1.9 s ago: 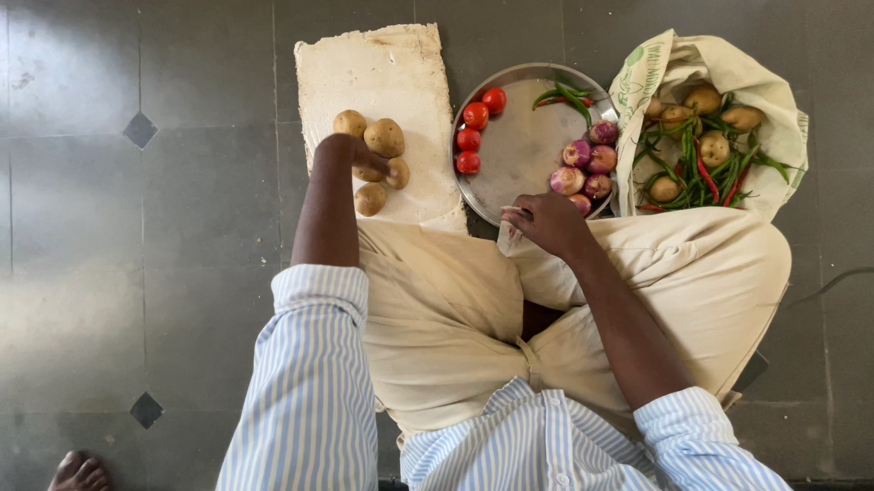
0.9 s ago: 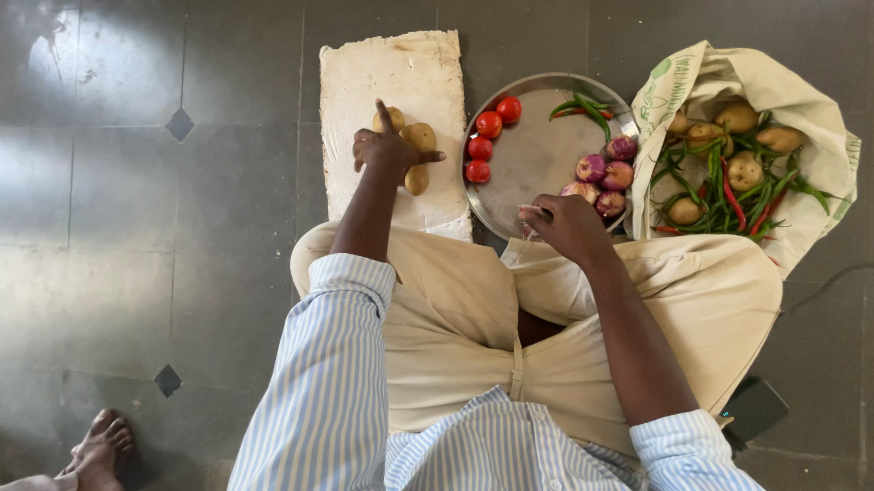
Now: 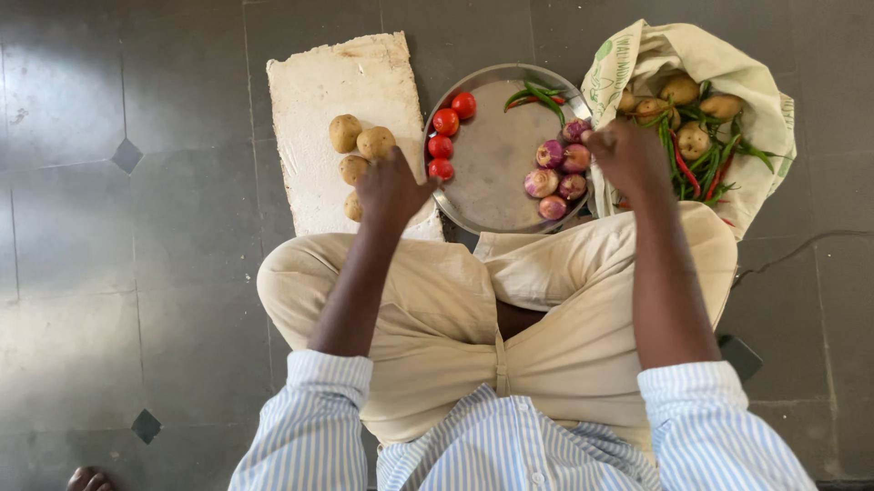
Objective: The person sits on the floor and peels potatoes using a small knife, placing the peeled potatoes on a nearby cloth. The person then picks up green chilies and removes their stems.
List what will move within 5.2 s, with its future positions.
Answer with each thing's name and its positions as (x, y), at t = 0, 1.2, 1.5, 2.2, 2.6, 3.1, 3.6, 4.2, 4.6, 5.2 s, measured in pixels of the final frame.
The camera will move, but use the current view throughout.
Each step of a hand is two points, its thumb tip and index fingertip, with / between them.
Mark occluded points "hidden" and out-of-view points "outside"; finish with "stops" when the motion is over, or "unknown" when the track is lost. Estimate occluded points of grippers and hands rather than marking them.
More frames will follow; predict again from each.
small oval potato: hidden (576, 174) (520, 188) (505, 190) (507, 182) (509, 184) (509, 181) (504, 178) (507, 182) (500, 177)
small knife: (587, 134) (597, 157) (560, 160) (513, 181) (513, 171) (524, 172) (527, 170) (521, 175) (517, 173) (513, 181)
left hand: (437, 185)/(393, 166) (529, 213)/(520, 188) (519, 197)/(521, 185) (509, 203)/(504, 175) (506, 199)/(505, 169) (503, 197)/(507, 167) (507, 194)/(500, 168) (505, 176)/(493, 166) (503, 192)/(505, 160) (499, 180)/(497, 168)
right hand: (590, 142)/(600, 142) (585, 175)/(601, 158) (554, 166)/(554, 170) (535, 196)/(516, 177) (530, 192)/(514, 174) (511, 196)/(510, 175) (517, 189)/(522, 168) (510, 195)/(512, 172) (506, 204)/(508, 166) (508, 200)/(509, 165)

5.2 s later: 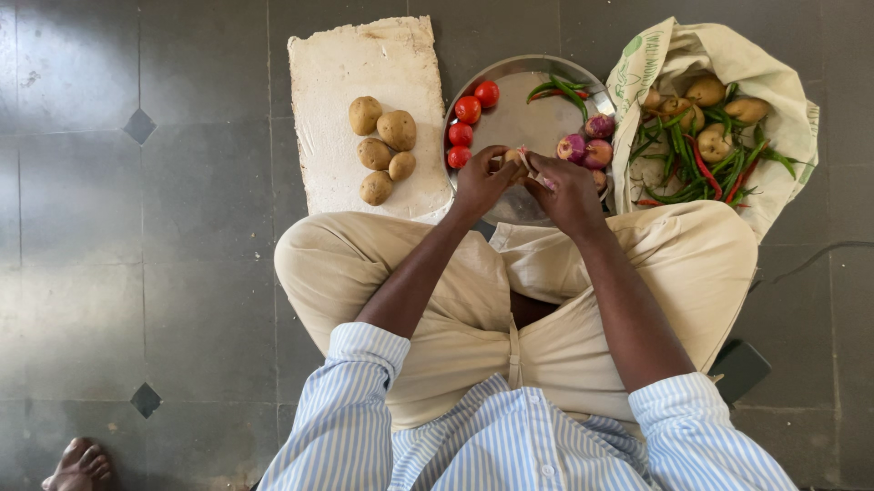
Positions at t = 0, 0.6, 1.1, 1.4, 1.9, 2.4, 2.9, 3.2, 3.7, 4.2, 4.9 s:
left hand: (513, 164)/(511, 153) (517, 174)/(511, 155) (517, 166)/(508, 163) (519, 163)/(515, 169) (511, 159)/(511, 174) (513, 159)/(513, 167) (521, 171)/(514, 159) (520, 161)/(505, 167) (508, 152)/(515, 188) (512, 154)/(514, 169) (515, 166)/(507, 160)

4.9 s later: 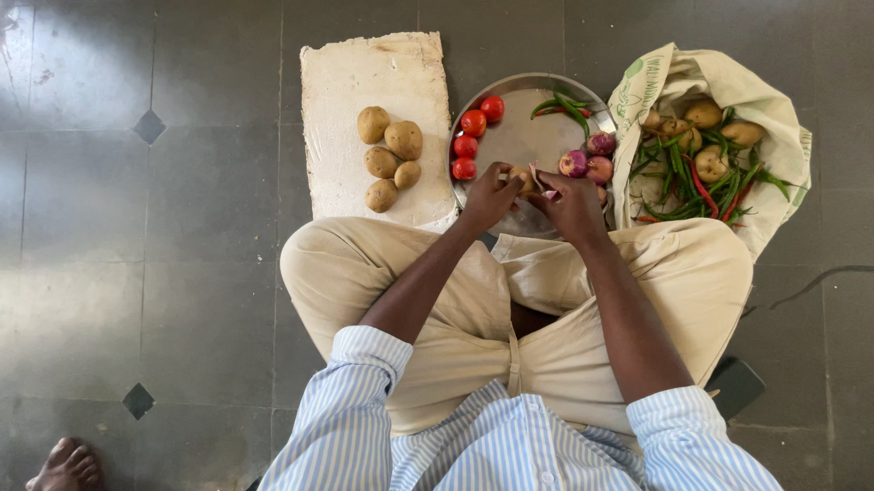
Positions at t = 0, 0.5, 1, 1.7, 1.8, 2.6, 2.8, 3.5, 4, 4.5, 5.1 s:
right hand: (526, 198)/(532, 166) (523, 204)/(528, 170) (532, 188)/(536, 168) (545, 184)/(542, 162) (539, 185)/(535, 160) (523, 197)/(525, 170) (524, 196)/(526, 170) (534, 185)/(534, 160) (522, 198)/(522, 165) (529, 182)/(529, 156) (521, 196)/(527, 156)

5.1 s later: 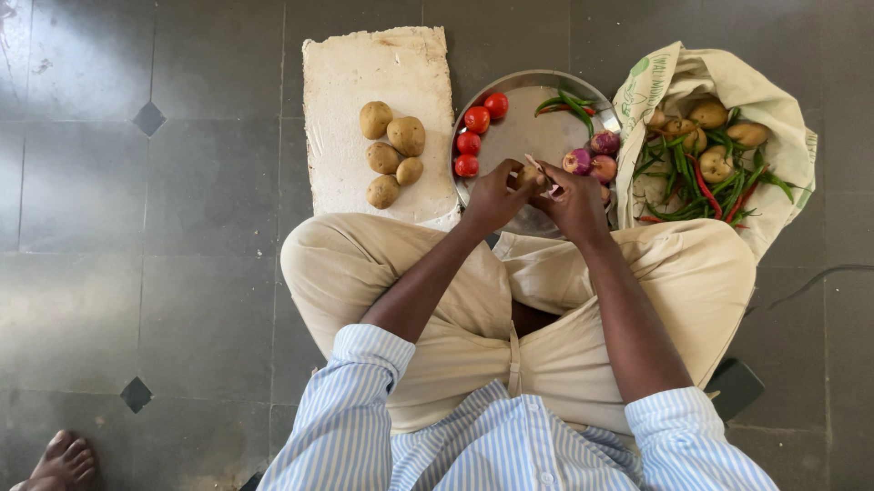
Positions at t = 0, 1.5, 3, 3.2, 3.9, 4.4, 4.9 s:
small oval potato: (531, 179) (524, 188) (517, 166) (520, 174) (517, 181) (531, 188) (528, 184)
left hand: (535, 178)/(522, 171) (533, 190)/(522, 182) (529, 171)/(507, 151) (535, 179)/(510, 163) (536, 182)/(513, 182) (531, 173)/(512, 185) (524, 176)/(520, 173)
right hand: (525, 195)/(532, 155) (525, 209)/(525, 180) (541, 183)/(540, 174) (542, 180)/(540, 172) (530, 198)/(529, 174) (547, 186)/(540, 166) (524, 202)/(529, 166)

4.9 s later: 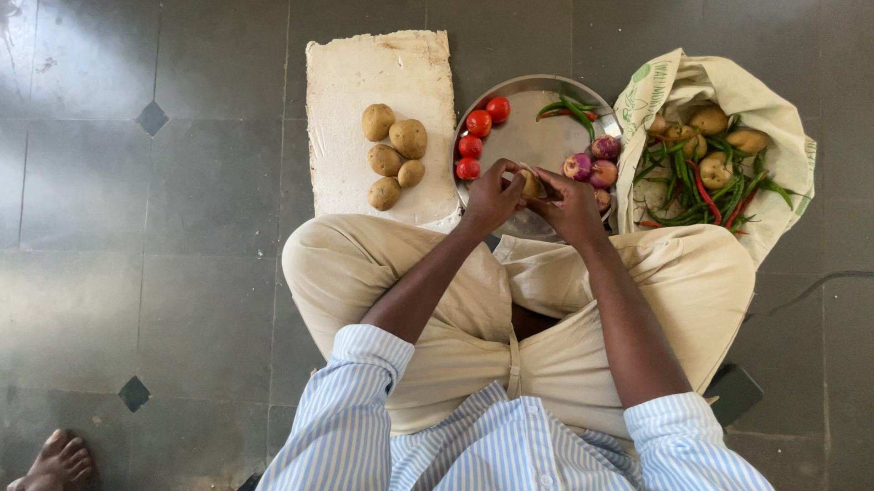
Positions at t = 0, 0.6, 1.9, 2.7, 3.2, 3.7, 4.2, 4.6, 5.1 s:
right hand: (524, 202)/(530, 166) (538, 192)/(532, 164) (531, 195)/(532, 169) stops

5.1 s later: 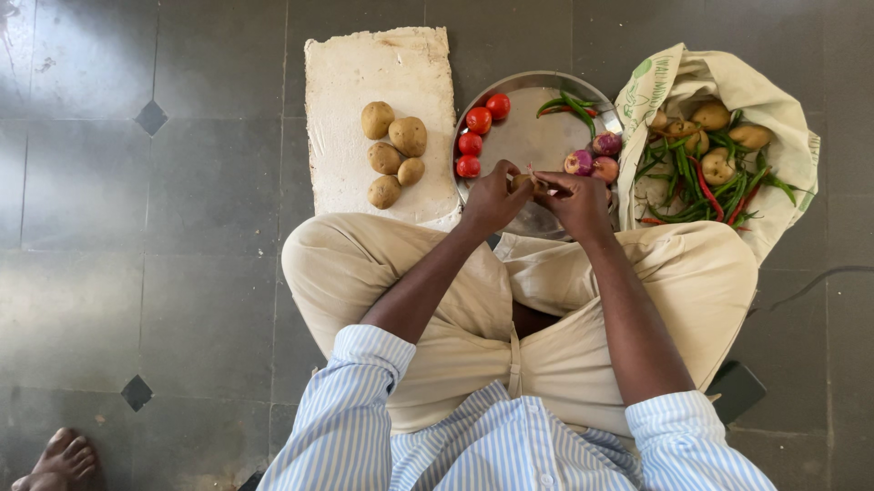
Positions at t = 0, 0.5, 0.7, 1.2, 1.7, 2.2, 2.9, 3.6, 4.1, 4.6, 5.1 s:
small oval potato: (524, 184) (526, 186) (522, 186) (523, 183) (525, 186) (523, 184) (528, 175) (528, 173) (532, 183) (534, 186) (544, 196)
small knife: (533, 176) (534, 175) (533, 177) (536, 178) (538, 180) (538, 180) (536, 163) (545, 169) (550, 170) stops
left hand: (530, 183)/(515, 174) (534, 186)/(521, 172) (532, 186)/(518, 171) (534, 185)/(518, 172) (535, 189)/(523, 175) (536, 187)/(518, 171) (532, 183)/(516, 161) (531, 182)/(514, 162) (542, 197)/(523, 172) (541, 194)/(533, 171) (549, 207)/(541, 175)
right hand: (532, 194)/(534, 170) (530, 201)/(530, 170) (531, 199)/(532, 172) (532, 197)/(534, 172) (528, 202)/(533, 181) (528, 201)/(534, 180) (536, 191)/(535, 155) (546, 180)/(546, 166) (538, 185)/(533, 170) (551, 173)/(544, 190) (551, 174)/(548, 182)

